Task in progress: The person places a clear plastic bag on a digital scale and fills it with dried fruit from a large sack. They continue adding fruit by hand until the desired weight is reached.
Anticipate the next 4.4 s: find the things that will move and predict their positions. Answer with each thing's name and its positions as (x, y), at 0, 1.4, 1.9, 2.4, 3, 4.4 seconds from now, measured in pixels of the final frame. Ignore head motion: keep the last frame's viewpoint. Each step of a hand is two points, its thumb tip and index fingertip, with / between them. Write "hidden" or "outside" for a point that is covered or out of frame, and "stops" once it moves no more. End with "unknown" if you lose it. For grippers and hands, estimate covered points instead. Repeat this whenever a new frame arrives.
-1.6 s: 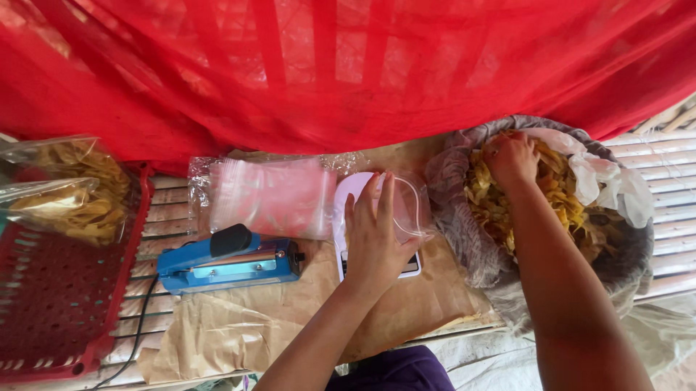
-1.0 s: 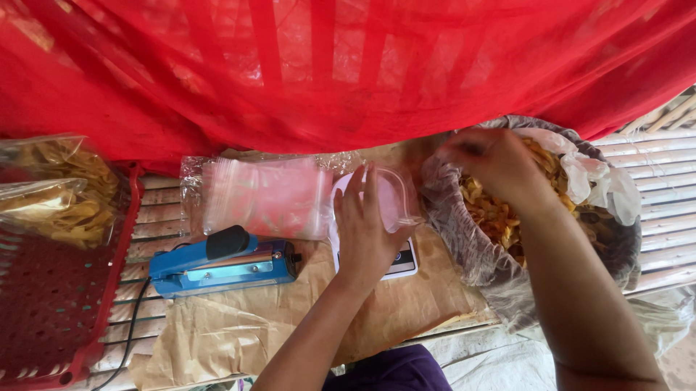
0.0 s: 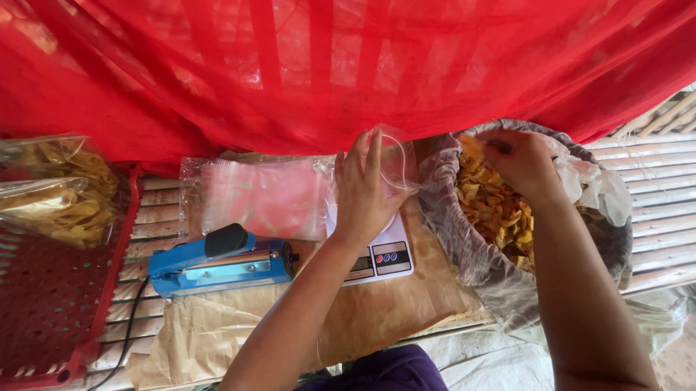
clear plastic zip bag: (389, 169) (388, 175) (387, 176) (404, 181) (387, 175) (401, 176)
left hand: (414, 190)/(373, 127) (410, 200)/(370, 135) (407, 204)/(372, 139) (423, 207)/(392, 139) (411, 201)/(367, 137) (427, 205)/(388, 139)
right hand: (487, 150)/(481, 138) (491, 170)/(487, 155) (498, 152)/(501, 143) (433, 164)/(427, 157) (488, 192)/(476, 173) (501, 171)/(500, 161)

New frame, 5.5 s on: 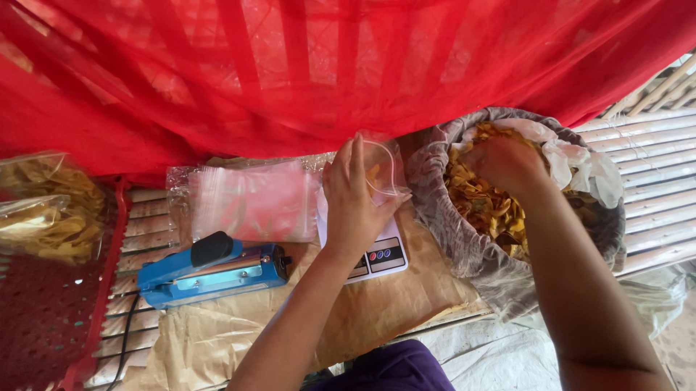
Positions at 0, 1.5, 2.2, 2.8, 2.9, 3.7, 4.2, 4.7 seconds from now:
clear plastic zip bag: (378, 174) (403, 180) (386, 177) (400, 184) (407, 184) (396, 181) (396, 182) (403, 182)
broad dried fruit slice: hidden hidden hidden (504, 171) (479, 160) hidden hidden hidden
left hand: (403, 199)/(356, 136) (425, 207)/(387, 144) (415, 205)/(367, 140) (425, 211)/(384, 145) (430, 215)/(393, 148) (423, 210)/(379, 142) (426, 209)/(380, 142) (428, 211)/(386, 144)
right hand: (475, 170)/(468, 166) (459, 154)/(457, 144) (507, 193)/(508, 172) (508, 162)/(510, 147) (485, 150)/(485, 135) (485, 171)/(502, 160) (481, 158)/(497, 154) (482, 149)/(480, 144)

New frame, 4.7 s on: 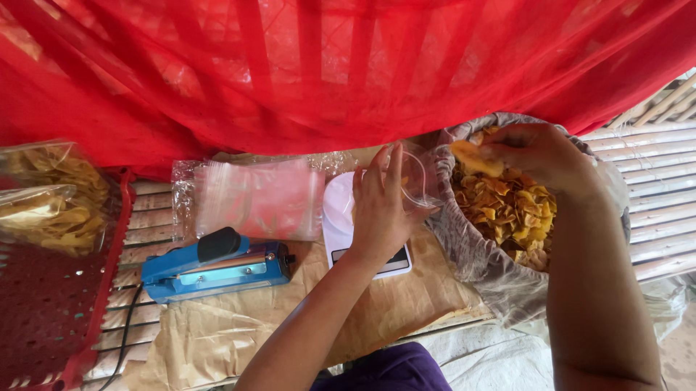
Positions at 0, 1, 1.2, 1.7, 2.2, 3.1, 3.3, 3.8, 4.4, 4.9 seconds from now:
clear plastic zip bag: (411, 182) (402, 181) (401, 182) (393, 180) (393, 174) (404, 154) (405, 166) (398, 164) (411, 183) (407, 181)
large oval dried fruit slice: (476, 159) (408, 186) (409, 187) (396, 181) hidden hidden hidden hidden hidden hidden
left hand: (434, 212)/(396, 143) (433, 211)/(380, 147) (432, 212)/(381, 147) (425, 201)/(365, 145) (372, 193)/(310, 161) (361, 201)/(362, 194) (417, 205)/(340, 163) (424, 184)/(364, 135) (425, 202)/(387, 152) (423, 201)/(378, 145)
right hand: (489, 153)/(487, 147) (495, 171)/(485, 163) (493, 167)/(487, 161) (417, 159)/(411, 142) (424, 155)/(417, 144) (460, 142)/(447, 122) (439, 155)/(430, 142) (492, 127)/(487, 117) (493, 144)/(492, 138) (464, 127)/(460, 115)

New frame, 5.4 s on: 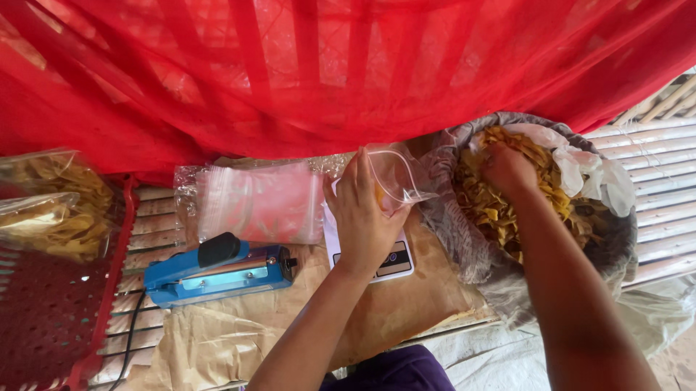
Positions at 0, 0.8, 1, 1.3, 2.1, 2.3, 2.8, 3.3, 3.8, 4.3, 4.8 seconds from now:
clear plastic zip bag: (391, 184) (395, 188) (401, 189) (408, 189) (397, 185) (394, 185) (389, 188) (383, 182) (385, 187) (393, 190) (413, 199)
yellow dried fruit slice: hidden hidden hidden hidden hidden hidden (533, 149) (567, 119) (568, 136) stops
left hand: (412, 202)/(360, 148) (415, 206)/(365, 154) (417, 210)/(373, 158) (423, 214)/(382, 158) (420, 204)/(366, 152) (416, 205)/(362, 153) (409, 206)/(358, 154) (404, 203)/(352, 151) (407, 209)/(355, 157) (414, 212)/(362, 160) (428, 223)/(388, 167)
right hand: (483, 169)/(489, 157) (497, 199)/(496, 186) (506, 181)/(506, 172) (477, 171)/(468, 155) (498, 201)/(534, 182) (500, 186)/(502, 169) (532, 155)/(537, 144) (583, 120)/(584, 114) (509, 200)/(529, 180) (535, 195)/(537, 183) (545, 180)/(545, 165)

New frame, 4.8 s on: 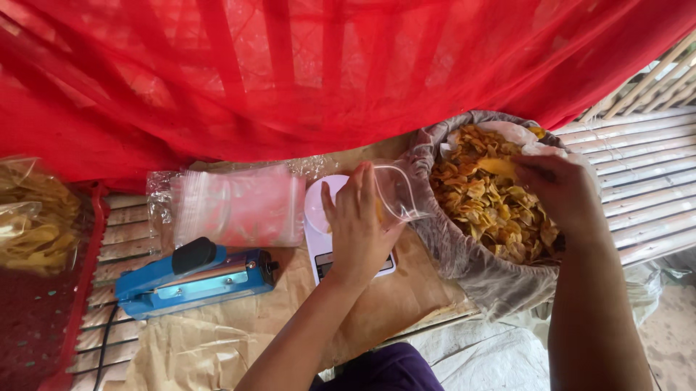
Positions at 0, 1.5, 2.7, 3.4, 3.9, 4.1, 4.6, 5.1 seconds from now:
clear plastic zip bag: (391, 195) (395, 188) (371, 179) (368, 177) (376, 183) (395, 189) (380, 182) (393, 189)
left hand: (407, 218)/(365, 164) (413, 213)/(366, 154) (395, 196)/(338, 145) (394, 197)/(336, 148) (397, 203)/(346, 152) (410, 213)/(369, 157) (401, 203)/(351, 149) (411, 215)/(367, 157)
right hand: (518, 174)/(517, 159) (453, 149)/(447, 132) (473, 205)/(481, 168) (494, 189)/(494, 177) (488, 171)/(488, 165) (475, 167)/(471, 158) (466, 187)/(465, 176) (498, 181)/(494, 178)

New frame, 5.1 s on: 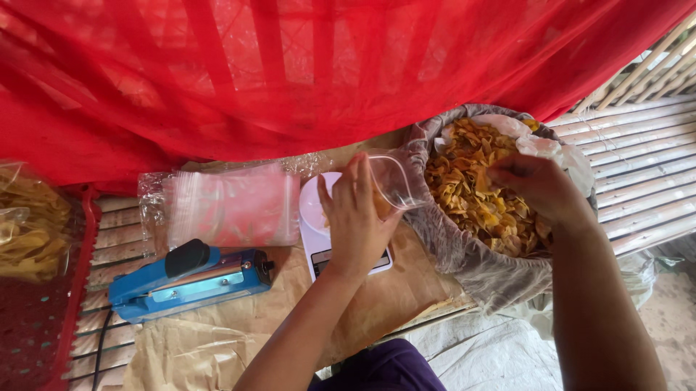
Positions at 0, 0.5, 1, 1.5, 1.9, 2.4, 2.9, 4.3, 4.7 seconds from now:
clear plastic zip bag: (388, 187) (385, 186) (382, 181) (375, 179) (377, 180) (405, 181) (384, 179) (373, 178) (384, 180)
left hand: (406, 212)/(361, 155) (404, 208)/(357, 153) (400, 203)/(351, 148) (394, 200)/(346, 147) (399, 202)/(348, 149) (417, 206)/(379, 149) (400, 201)/(355, 146) (396, 197)/(344, 145) (404, 204)/(357, 149)
right hand: (493, 176)/(489, 174) (474, 161)/(472, 150) (478, 210)/(484, 189) (513, 169)/(508, 156) (490, 176)/(490, 163) (456, 161)/(451, 151) (469, 156)/(470, 152) (481, 160)/(487, 148) (493, 188)/(503, 179)

